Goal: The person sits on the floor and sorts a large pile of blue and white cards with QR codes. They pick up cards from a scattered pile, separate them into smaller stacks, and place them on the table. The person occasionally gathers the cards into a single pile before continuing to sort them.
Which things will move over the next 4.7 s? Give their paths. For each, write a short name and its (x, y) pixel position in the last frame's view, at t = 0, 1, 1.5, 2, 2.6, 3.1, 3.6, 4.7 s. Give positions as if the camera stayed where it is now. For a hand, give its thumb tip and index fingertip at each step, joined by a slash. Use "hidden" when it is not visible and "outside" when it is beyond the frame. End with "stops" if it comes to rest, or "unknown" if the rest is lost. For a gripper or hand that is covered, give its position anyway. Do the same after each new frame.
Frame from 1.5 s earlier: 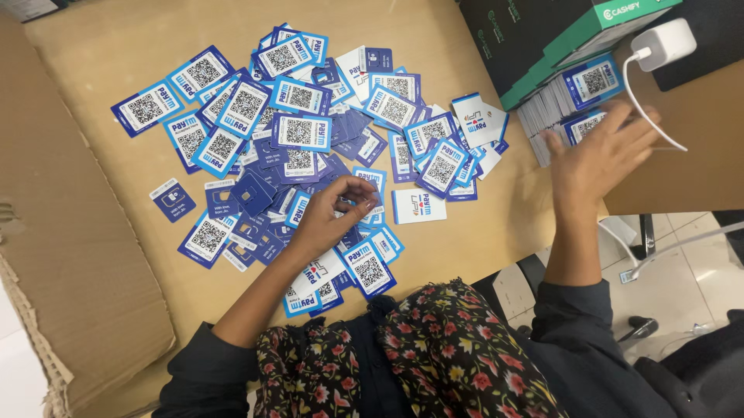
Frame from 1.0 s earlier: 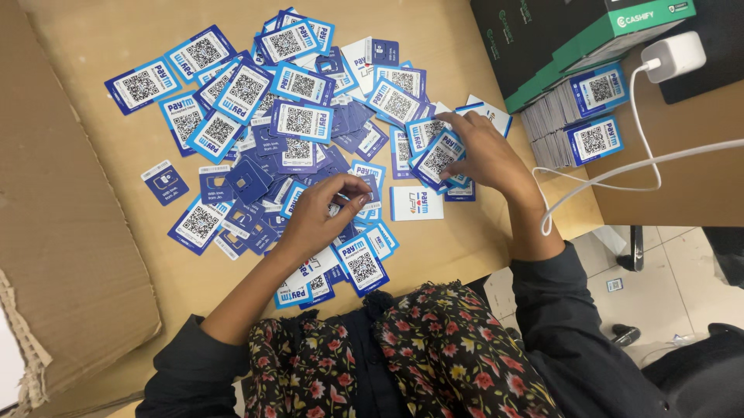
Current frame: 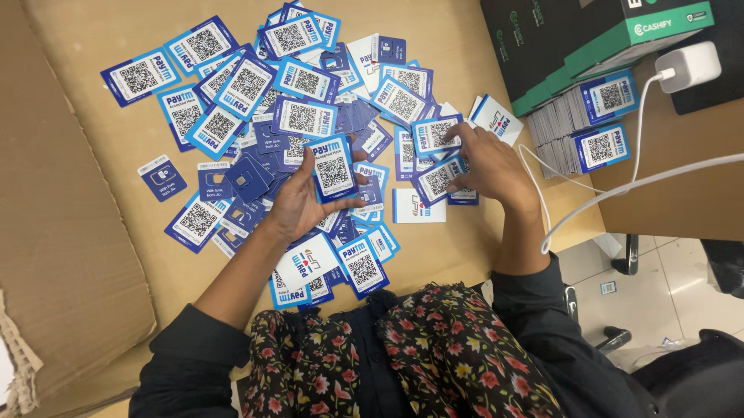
stack of blue Paytm QR cards: (332, 170) (361, 176) (351, 152) (358, 172) (360, 166) (352, 164) (352, 177) (314, 182)
blue Paytm QR card: (438, 135) (430, 105) (430, 105) (430, 105) (430, 105) (430, 105) (430, 105) (371, 126)
blue Paytm QR card: (441, 180) (418, 179) (401, 146) (386, 168) (375, 161) (399, 141) (365, 173) hidden
left hand: (305, 148)/(349, 142) (361, 181)/(366, 171) (337, 158)/(344, 139) (359, 175)/(373, 164) (363, 176)/(367, 160) (356, 175)/(349, 153) (356, 177)/(361, 162) (338, 184)/(343, 167)
right hand: (452, 192)/(451, 140) (420, 189)/(422, 165) (394, 154)/(395, 127) (392, 166)/(396, 144) (373, 178)/(392, 161) (408, 154)/(410, 120) (378, 187)/(372, 152) (389, 139)/(401, 110)

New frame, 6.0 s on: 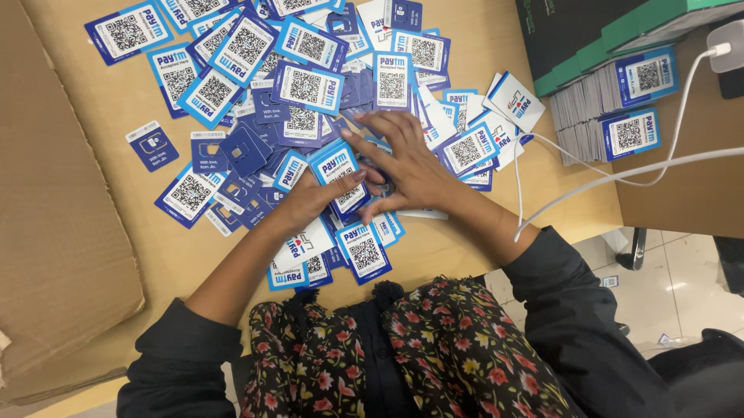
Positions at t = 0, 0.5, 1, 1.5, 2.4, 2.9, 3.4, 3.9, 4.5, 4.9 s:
stack of blue Paytm QR cards: (341, 176) (321, 168) (328, 162) (331, 162) (341, 170) (335, 166) (329, 156) (335, 160) (340, 158) (345, 161)
blue Paytm QR card: (392, 82) (396, 121) (392, 125) hidden hidden hidden hidden hidden hidden hidden
left hand: (361, 176)/(370, 161) (339, 165)/(362, 144) (335, 159)/(349, 129) (341, 167)/(355, 137) (355, 170)/(367, 137) (356, 177)/(359, 143) (350, 161)/(352, 129) (348, 166)/(363, 143) (360, 169)/(365, 135) (338, 146)/(362, 134)
right hand: (364, 223)/(351, 132) (386, 159)/(395, 118) (372, 169)/(393, 112) (392, 165)/(407, 89) (387, 162)/(398, 96) (416, 124)/(421, 90) (356, 206)/(354, 175) (417, 104)/(444, 58) (403, 143)/(409, 117) (395, 140)/(398, 100)

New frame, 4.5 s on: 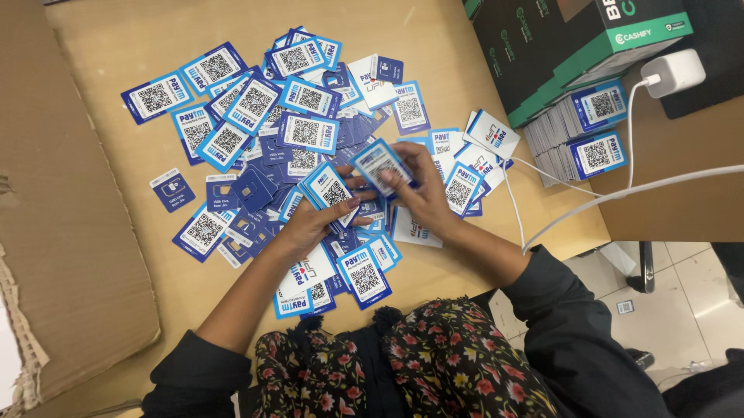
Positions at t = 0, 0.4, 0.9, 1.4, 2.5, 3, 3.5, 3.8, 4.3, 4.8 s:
stack of blue Paytm QR cards: (331, 194) (335, 196) (331, 193) (325, 188) (319, 192) (320, 194) (325, 194) (324, 191) (314, 191) (306, 199)
blue Paytm QR card: (308, 132) (308, 132) (308, 132) (308, 132) (308, 132) (308, 132) (327, 139) (367, 145) (381, 154) (384, 154)
left hand: (349, 202)/(352, 172) (327, 183)/(349, 172) (343, 190)/(352, 168) (335, 177)/(347, 166) (332, 190)/(339, 171) (325, 179)/(336, 162) (342, 196)/(344, 172) (341, 194)/(343, 169) (340, 193)/(322, 167) (332, 192)/(319, 179)
right hand: (385, 175)/(388, 152) (378, 173)/(377, 139) (414, 115)/(420, 82) (350, 175)/(343, 146) (387, 108)/(388, 78) (330, 135)/(328, 120) (328, 158)/(320, 116) (364, 165)/(360, 115) (380, 156)/(384, 143) (388, 163)/(401, 146)

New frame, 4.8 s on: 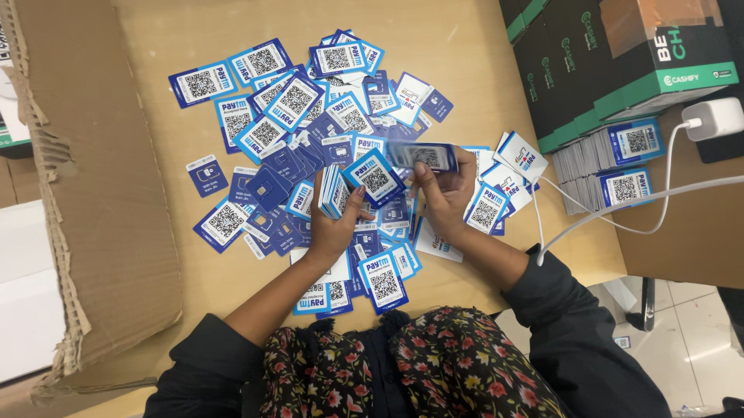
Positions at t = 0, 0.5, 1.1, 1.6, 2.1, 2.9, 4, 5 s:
stack of blue Paytm QR cards: (334, 193) (329, 193) (352, 202) (350, 195) (353, 203) (363, 208) (618, 213) (635, 177)
blue Paytm QR card: (421, 157) (413, 166) (384, 195) hidden hidden hidden hidden hidden
left hand: (360, 189)/(349, 175) (356, 188)/(343, 170) (385, 215)/(371, 185) (371, 209)/(363, 160) (380, 208)/(376, 185) (397, 225)/(388, 219) (409, 239)/(408, 218) (407, 233)/(407, 219)
right hand: (419, 167)/(433, 152) (425, 169)/(439, 161) (391, 191)/(392, 187) (375, 210)/(364, 185) (363, 246)/(367, 173) (364, 248)/(363, 185) (586, 233)/(651, 195) (581, 188)/(643, 193)

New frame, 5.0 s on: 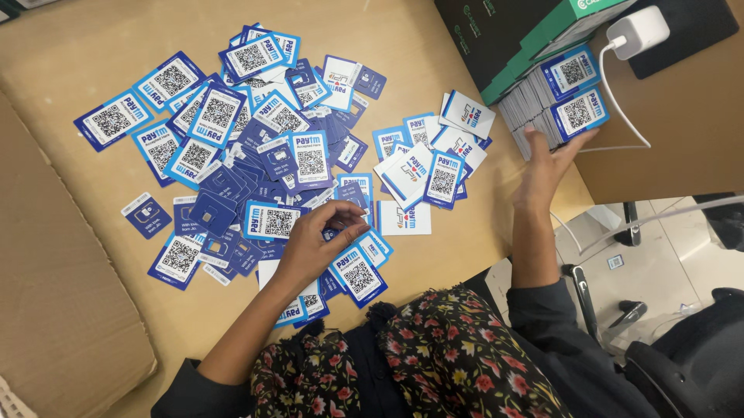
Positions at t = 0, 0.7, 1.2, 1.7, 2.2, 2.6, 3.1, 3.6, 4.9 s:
stack of blue Paytm QR cards: (579, 114) (561, 125) stops
loose pile of blue and white cards: (274, 172) (275, 173) (293, 172) (292, 166) (287, 180) (287, 186) (269, 139) (275, 130) (241, 83)
white Paytm UPI card: (405, 218) (405, 218) (405, 218) (405, 218) (405, 218) (382, 245) (332, 247) (332, 247) hidden
white Paytm UPI card: (270, 274) (270, 274) (270, 274) (270, 274) (270, 274) (270, 274) (263, 185) (280, 202) (248, 123)
left hand: (364, 230)/(361, 215) (329, 239)/(298, 182) (324, 222)/(270, 150) (309, 193)/(304, 175) (249, 201)/(235, 171) (278, 325)/(208, 246) (299, 202)/(237, 148) (270, 242)/(209, 197) (257, 141)/(214, 117)
right hand: (530, 136)/(592, 126) (435, 156)/(482, 115) (316, 143)/(313, 113) (169, 181)/(108, 138) (325, 160)/(315, 116) (400, 242)/(396, 153) (320, 179)/(320, 109) (357, 216)/(358, 150) (275, 145)/(265, 116)

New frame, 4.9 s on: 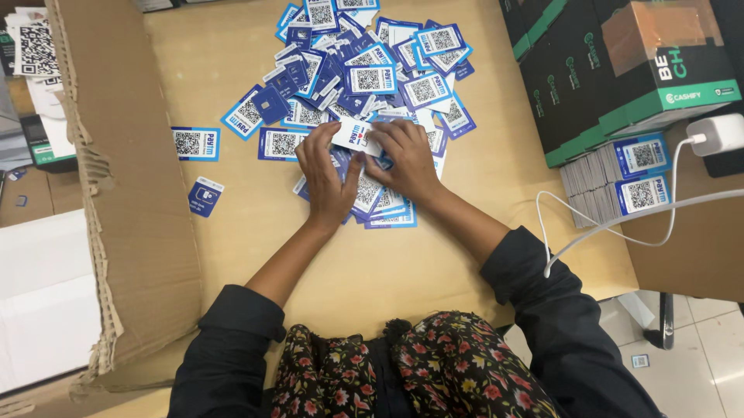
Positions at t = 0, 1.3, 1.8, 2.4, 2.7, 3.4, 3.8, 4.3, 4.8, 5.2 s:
loose pile of blue and white cards: (360, 104) (349, 105) (344, 108) stops
blue Paytm QR card: (193, 143) (193, 143) (193, 143) (185, 141) (222, 151) (245, 167) (277, 144) (349, 149) (265, 139) (274, 138)
left hand: (364, 153)/(337, 126) (320, 144)/(310, 111) (233, 121)/(274, 115) (242, 146)/(207, 124) (230, 167)/(210, 131) (260, 144)/(233, 139) (272, 118)/(276, 123) (345, 129)/(335, 125) (236, 92)/(266, 72) (261, 98)/(264, 68)
right hand: (370, 161)/(372, 135) (347, 211)/(345, 179) (332, 156)/(345, 116) (340, 158)/(351, 127) (364, 138)/(365, 129) (364, 142)/(385, 110) (359, 152)/(363, 131) (373, 138)/(375, 118) (341, 202)/(337, 163) (361, 218)/(343, 185)

